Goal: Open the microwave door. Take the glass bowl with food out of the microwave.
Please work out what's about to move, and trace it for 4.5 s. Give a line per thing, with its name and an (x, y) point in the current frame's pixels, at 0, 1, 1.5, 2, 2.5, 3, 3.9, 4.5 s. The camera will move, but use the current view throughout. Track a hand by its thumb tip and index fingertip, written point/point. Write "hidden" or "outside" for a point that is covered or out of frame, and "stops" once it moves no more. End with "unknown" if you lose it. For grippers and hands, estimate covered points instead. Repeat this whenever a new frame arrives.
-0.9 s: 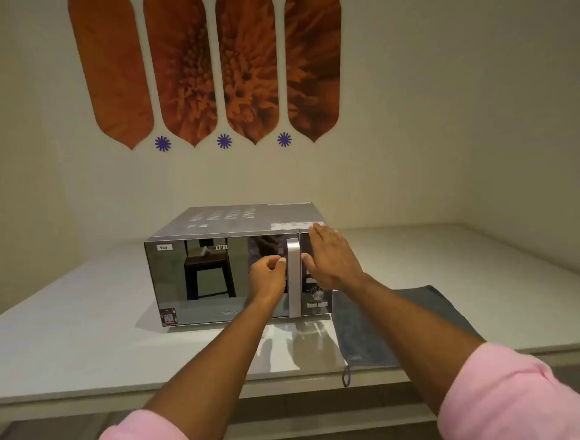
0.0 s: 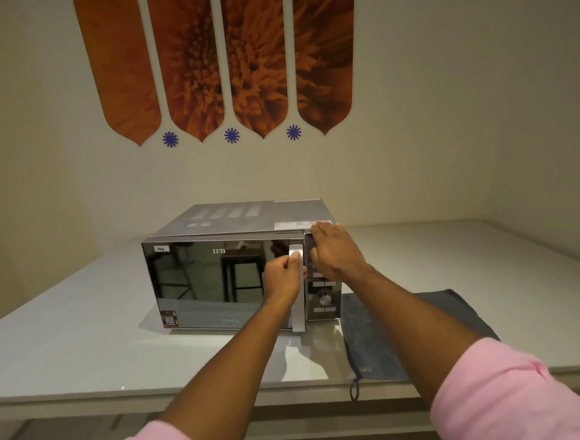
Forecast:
microwave door with silver handle: (227, 285) (171, 344) (110, 365) (92, 342) stops
glass bowl with orange food: hidden (240, 274) (240, 274) (240, 274) (240, 274) (240, 274) (239, 284) (277, 316)
left hand: (296, 251)/(307, 264) (195, 259)/(171, 253) (166, 273)/(147, 266) (202, 276)/(206, 289) (215, 272)/(223, 276) (221, 256)/(227, 263) (208, 264)/(224, 270) (242, 293)/(255, 300)
right hand: (313, 249)/(314, 230) (311, 249)/(314, 231) (310, 249)/(314, 231) (272, 279)/(279, 256) (262, 271)/(261, 273) (257, 255)/(254, 258) (259, 273)/(250, 277) (304, 313)/(290, 316)

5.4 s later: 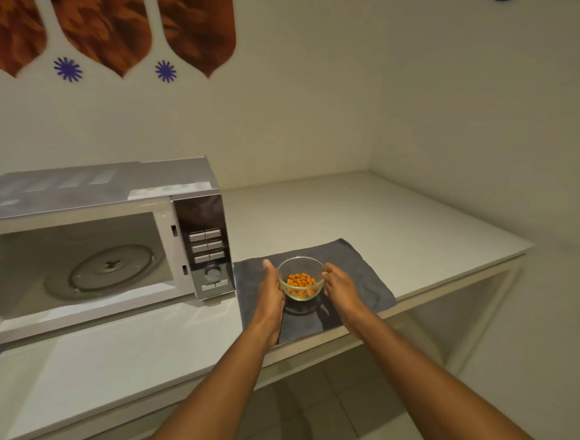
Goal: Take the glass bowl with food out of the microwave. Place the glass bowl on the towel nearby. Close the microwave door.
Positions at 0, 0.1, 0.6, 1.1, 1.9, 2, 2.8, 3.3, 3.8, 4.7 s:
microwave door with silver handle: outside outside outside outside outside outside (7, 366) (77, 290) (83, 277) (86, 274)
left hand: (268, 264)/(295, 273) (274, 265)/(300, 275) (277, 272)/(303, 277) (230, 255)/(253, 264) outside outside outside (20, 247)/(20, 236) (30, 257)/(34, 210) (38, 256)/(38, 204)
right hand: (324, 276)/(315, 273) (327, 278)/(315, 275) (328, 280)/(320, 274) (290, 251)/(306, 230) (159, 226)/(173, 190) (159, 228)/(174, 195) (162, 223)/(175, 197) (157, 205)/(173, 208) (164, 204)/(180, 208) (176, 202)/(178, 201)

